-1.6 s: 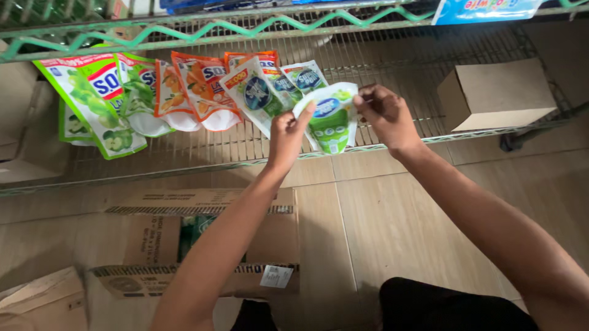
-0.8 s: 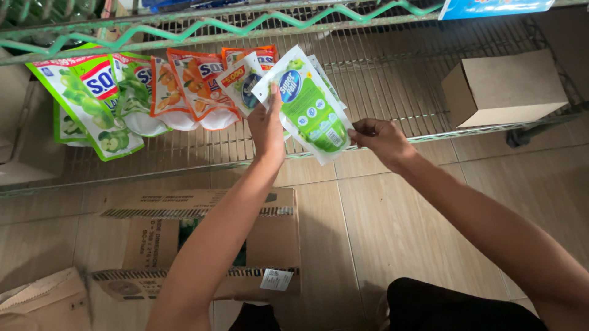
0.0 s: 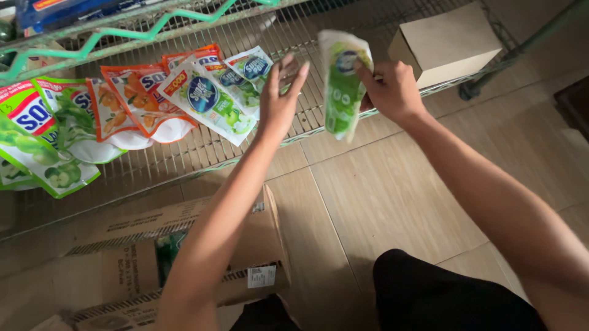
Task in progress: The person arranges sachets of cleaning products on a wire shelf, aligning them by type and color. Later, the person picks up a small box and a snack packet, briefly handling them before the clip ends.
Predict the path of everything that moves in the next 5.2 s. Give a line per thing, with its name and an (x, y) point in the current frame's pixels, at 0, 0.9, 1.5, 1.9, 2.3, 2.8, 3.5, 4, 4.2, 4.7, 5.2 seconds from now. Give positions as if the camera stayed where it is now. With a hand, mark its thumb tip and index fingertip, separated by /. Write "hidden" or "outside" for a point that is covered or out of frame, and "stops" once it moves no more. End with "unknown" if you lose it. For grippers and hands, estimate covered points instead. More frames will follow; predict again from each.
white and green Super Pell sachet: (344, 83) (332, 91) (370, 74) (374, 71) (370, 73) (376, 73) (386, 70) stops
white and green Super Pell sachet: (255, 70) (255, 70) (255, 70) (255, 70) (255, 70) (255, 70) (263, 84) (284, 121) (299, 121) (321, 101) (343, 93)
left hand: (305, 69)/(291, 55) (324, 117)/(317, 122) (299, 112)/(296, 105) (278, 112)/(274, 103) (262, 108)/(261, 98) (258, 107)/(259, 93) (252, 116)/(255, 110) (278, 116)/(275, 108) (289, 117)/(287, 109) (296, 113)/(292, 98) (278, 114)/(280, 99)
right hand: (356, 67)/(362, 88) (346, 102)/(319, 80) (377, 54)/(371, 45) (390, 51)/(380, 42) (397, 55)/(384, 40) (411, 60)/(394, 41) (298, 106)/(285, 99) (311, 153)/(301, 137) (319, 96)/(321, 60) (333, 78)/(333, 72) (356, 67)/(356, 62)

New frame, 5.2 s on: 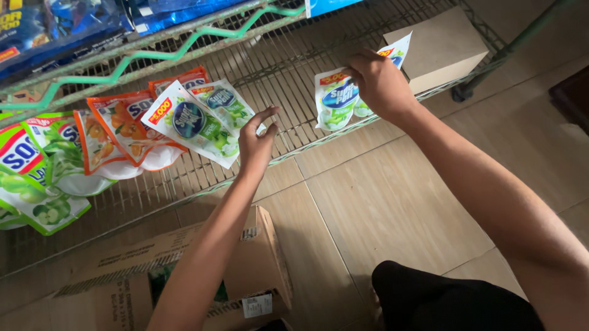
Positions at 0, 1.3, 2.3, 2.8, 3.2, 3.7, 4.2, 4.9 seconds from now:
white and green Super Pell sachet: (337, 99) (336, 85) stops
white and green Super Pell sachet: (193, 124) (220, 105) (284, 126) (290, 118) (293, 114) (302, 111) (301, 112) (292, 110)
left hand: (276, 125)/(277, 110) (208, 92)/(212, 93) (275, 113)/(277, 114) (285, 126)/(284, 126) (288, 120)/(285, 115) (293, 124)/(287, 118) (292, 123)/(285, 118) (254, 149)/(233, 116)
right hand: (350, 74)/(349, 68) (308, 113)/(305, 100) (302, 90)/(299, 82) (305, 85)/(305, 80) (310, 78)/(312, 71) (348, 59)/(344, 55) (353, 64)/(343, 58) (257, 112)/(253, 101)

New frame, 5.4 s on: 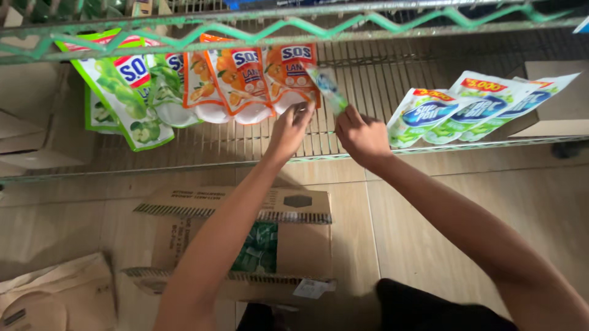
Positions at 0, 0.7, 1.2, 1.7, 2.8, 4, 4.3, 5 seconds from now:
white and green Super Pell sachet: (329, 91) (336, 99) (365, 104) (384, 102) (388, 117) stops
orange SOS pouch: (291, 74) (291, 74) (291, 74) (291, 74) (291, 74) (291, 76) (309, 110) (309, 112)
left hand: (312, 107)/(308, 104) (323, 74)/(327, 74) (347, 89)/(347, 95) (361, 114)/(356, 119) (350, 107)/(352, 95) (264, 80)/(260, 77) (287, 100)/(290, 123) (305, 97)/(302, 101)
right hand: (341, 126)/(344, 123) (380, 96)/(399, 54) (392, 84)/(395, 81) (409, 81)/(410, 75) (466, 75)/(479, 55) (313, 94)/(316, 88) (331, 131)/(334, 127) (320, 170)/(318, 158)

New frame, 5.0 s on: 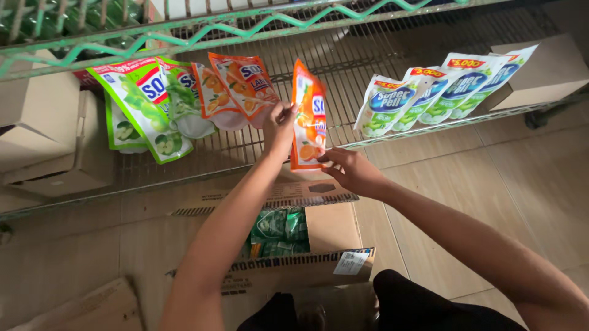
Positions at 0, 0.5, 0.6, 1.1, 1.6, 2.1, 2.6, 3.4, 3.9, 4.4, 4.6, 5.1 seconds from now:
orange SOS pouch: (309, 116) (307, 109) (307, 112) (322, 106) (333, 101) (336, 106) (329, 96) stops
orange SOS pouch: (247, 86) (247, 86) (247, 86) (247, 86) (247, 86) (247, 86) (247, 86) (257, 88) (249, 108) (266, 123) (267, 122) (279, 120)
left hand: (297, 107)/(295, 112) (284, 103)/(283, 106) (283, 105)/(283, 107) (299, 111)/(298, 112) (315, 114)/(313, 112) (314, 116)/(308, 116) (296, 117)/(296, 112) (265, 104)/(264, 120) (282, 126)/(288, 131) (275, 114)/(259, 124) (269, 106)/(256, 112) (274, 109)/(271, 110)
right hand: (325, 170)/(321, 160) (334, 82)/(347, 48) (339, 80)/(337, 72) (337, 64)/(335, 60) (342, 65)/(342, 61) (350, 70)/(348, 62) (341, 73)/(344, 52) (333, 160)/(329, 148) (286, 150)/(291, 116) (294, 155)/(279, 138) (292, 170)/(279, 148) (302, 99)/(308, 67)

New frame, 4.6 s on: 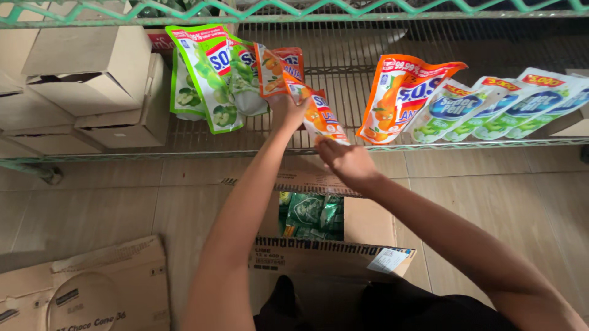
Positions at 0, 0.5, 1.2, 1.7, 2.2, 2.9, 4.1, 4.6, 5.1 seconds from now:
orange SOS pouch: (315, 112) (329, 112) (344, 100) (343, 99) (339, 97) (337, 88) stops
orange SOS pouch: (278, 73) (278, 73) (278, 73) (278, 73) (278, 73) (278, 73) (278, 103) (285, 102) (284, 104)
left hand: (311, 98)/(296, 101) (319, 101)/(316, 101) (323, 104)/(326, 107) (321, 99)/(317, 107) (324, 110)/(322, 109) (311, 98)/(314, 102) (277, 129)/(268, 120) (255, 114)/(253, 107) (283, 112)/(272, 121)
right hand: (328, 166)/(320, 141) (354, 95)/(366, 62) (360, 69)/(354, 63) (365, 63)/(364, 61) (378, 69)/(373, 48) (352, 93)/(345, 79) (307, 173)/(297, 145) (308, 165)/(304, 133) (313, 177)/(306, 162)

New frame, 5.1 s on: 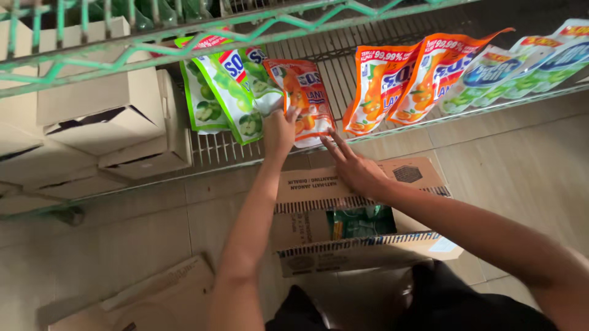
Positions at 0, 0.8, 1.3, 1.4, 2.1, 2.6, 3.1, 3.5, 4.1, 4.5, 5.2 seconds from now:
orange SOS pouch: (304, 99) (310, 101) (319, 109) (320, 103) (333, 90) (335, 76) (340, 73) (343, 79) stops
green apple SOS pouch: (230, 90) (230, 90) (230, 90) (230, 90) (230, 90) (230, 90) (230, 90) (230, 90) (230, 90) (238, 63) (246, 80)
left hand: (297, 108)/(287, 119) (305, 117)/(313, 103) (295, 139)/(311, 127) (289, 135)/(305, 121) (309, 116)/(303, 124) (321, 118)/(310, 100) (319, 110)/(314, 96) (326, 104)/(314, 74) (234, 91)/(215, 73) (237, 49)/(236, 55) (236, 77)/(243, 72)
right hand: (342, 171)/(331, 156) (309, 65)/(313, 57) (329, 74)/(312, 58) (331, 66)/(328, 58) (353, 57)/(340, 51) (399, 39)/(408, 15) (389, 60)/(387, 22) (391, 51)/(396, 6) (298, 136)/(287, 106) (303, 160)/(292, 131) (290, 159)/(275, 136)

